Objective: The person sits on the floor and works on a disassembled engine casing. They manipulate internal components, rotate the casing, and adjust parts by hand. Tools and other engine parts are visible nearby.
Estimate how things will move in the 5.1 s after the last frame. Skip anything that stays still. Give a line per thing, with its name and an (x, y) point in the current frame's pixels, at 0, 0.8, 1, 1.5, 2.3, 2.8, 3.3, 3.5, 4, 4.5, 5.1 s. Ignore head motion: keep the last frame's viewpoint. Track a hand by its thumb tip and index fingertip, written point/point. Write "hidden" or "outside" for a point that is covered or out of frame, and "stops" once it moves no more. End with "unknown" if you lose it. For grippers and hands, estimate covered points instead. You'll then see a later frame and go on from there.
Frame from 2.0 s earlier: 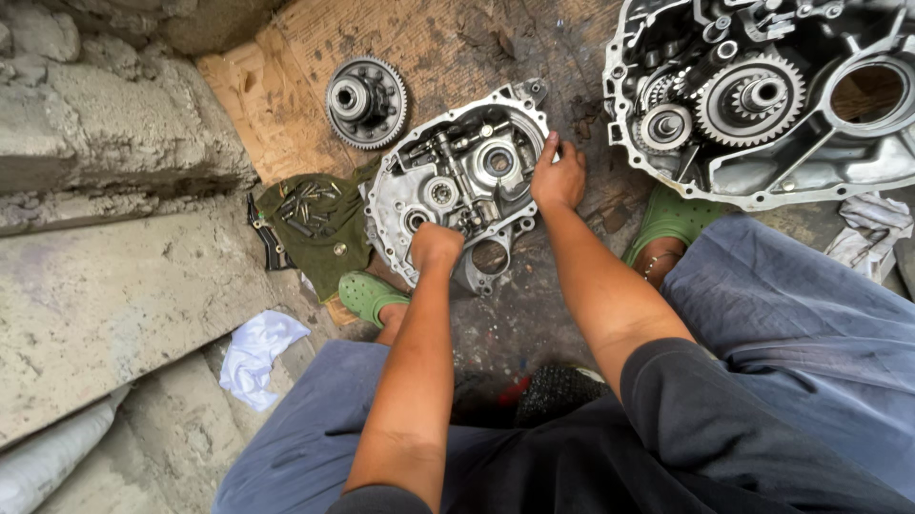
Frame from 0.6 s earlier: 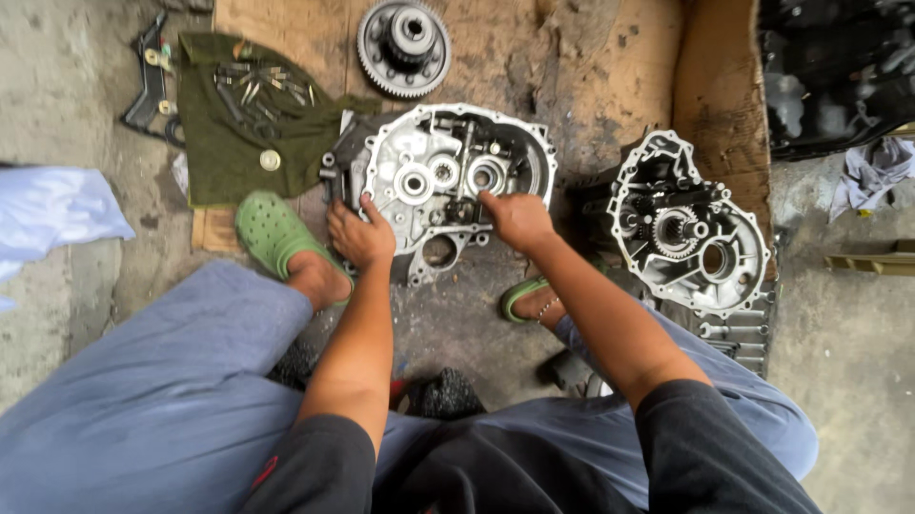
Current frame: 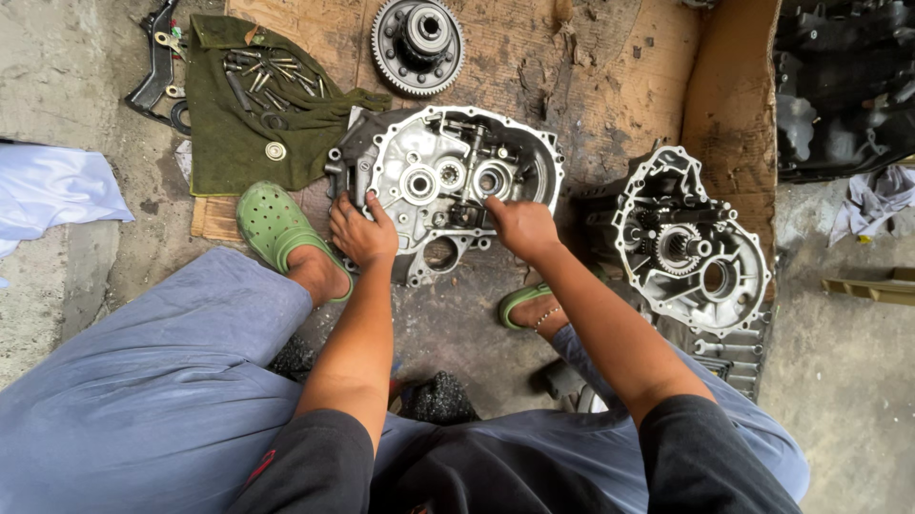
right hand: (491, 215)/(493, 209) (495, 227)/(495, 216) (489, 224)/(490, 215) (473, 203)/(465, 197) (422, 196)/(426, 196) (413, 192)/(421, 179) (426, 188)/(430, 173) (455, 193)/(461, 180) (470, 204)/(476, 203) (502, 230)/(503, 224) (474, 206)/(473, 203)

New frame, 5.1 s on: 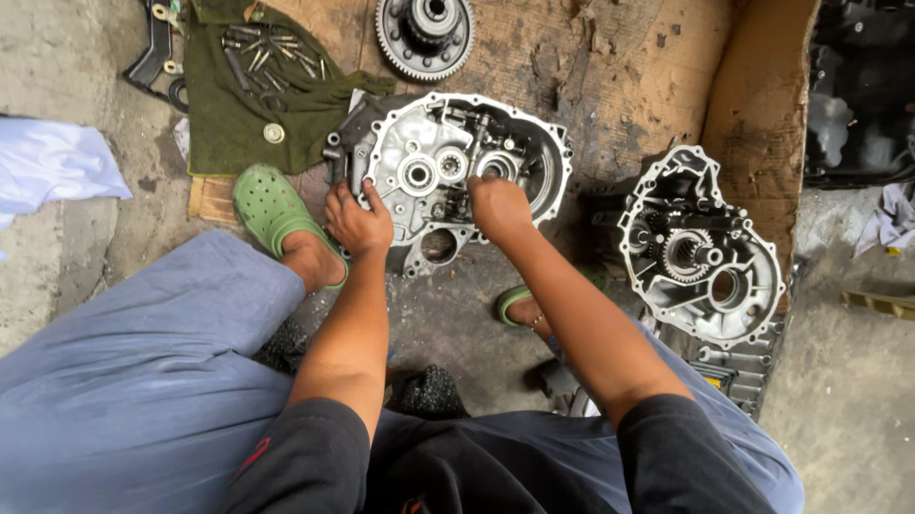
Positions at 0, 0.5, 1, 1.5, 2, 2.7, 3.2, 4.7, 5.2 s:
left hand: (368, 182)/(343, 179) (370, 184)/(346, 180) (368, 182)/(344, 178) (366, 180)/(342, 179) (367, 185)/(343, 181) (366, 183)/(340, 180) (367, 183)/(344, 180) (362, 173)/(327, 172) (461, 118)/(408, 73)
right hand: (477, 195)/(476, 193) (475, 207)/(477, 201) (488, 221)/(494, 219) (481, 208)/(485, 205) (483, 215)/(484, 207) (487, 215)/(491, 211) (455, 190)/(448, 175) (555, 187)/(573, 167) (548, 191)/(576, 178)

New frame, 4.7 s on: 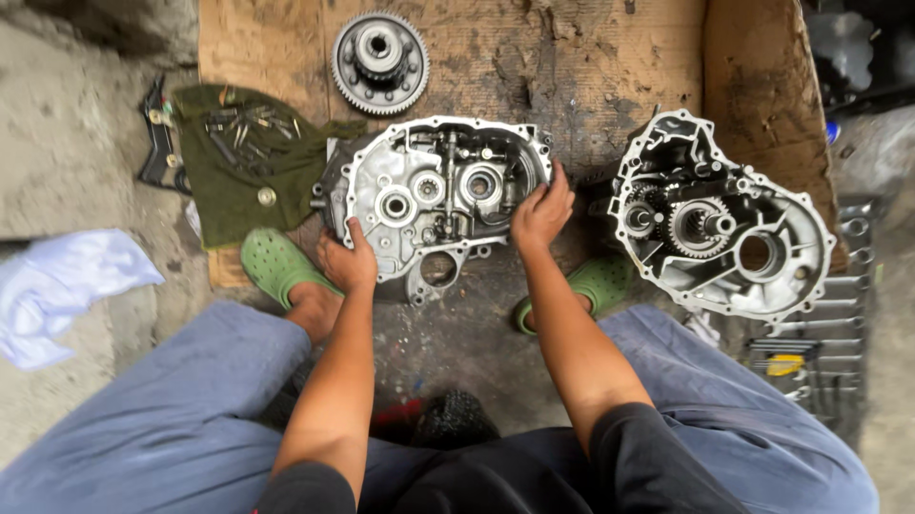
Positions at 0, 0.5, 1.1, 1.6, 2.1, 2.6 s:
left hand: (353, 216)/(323, 222) (434, 142)/(375, 114) (427, 150)/(358, 118) (428, 150)/(354, 111) (420, 145)/(359, 115) (419, 187)/(345, 129)

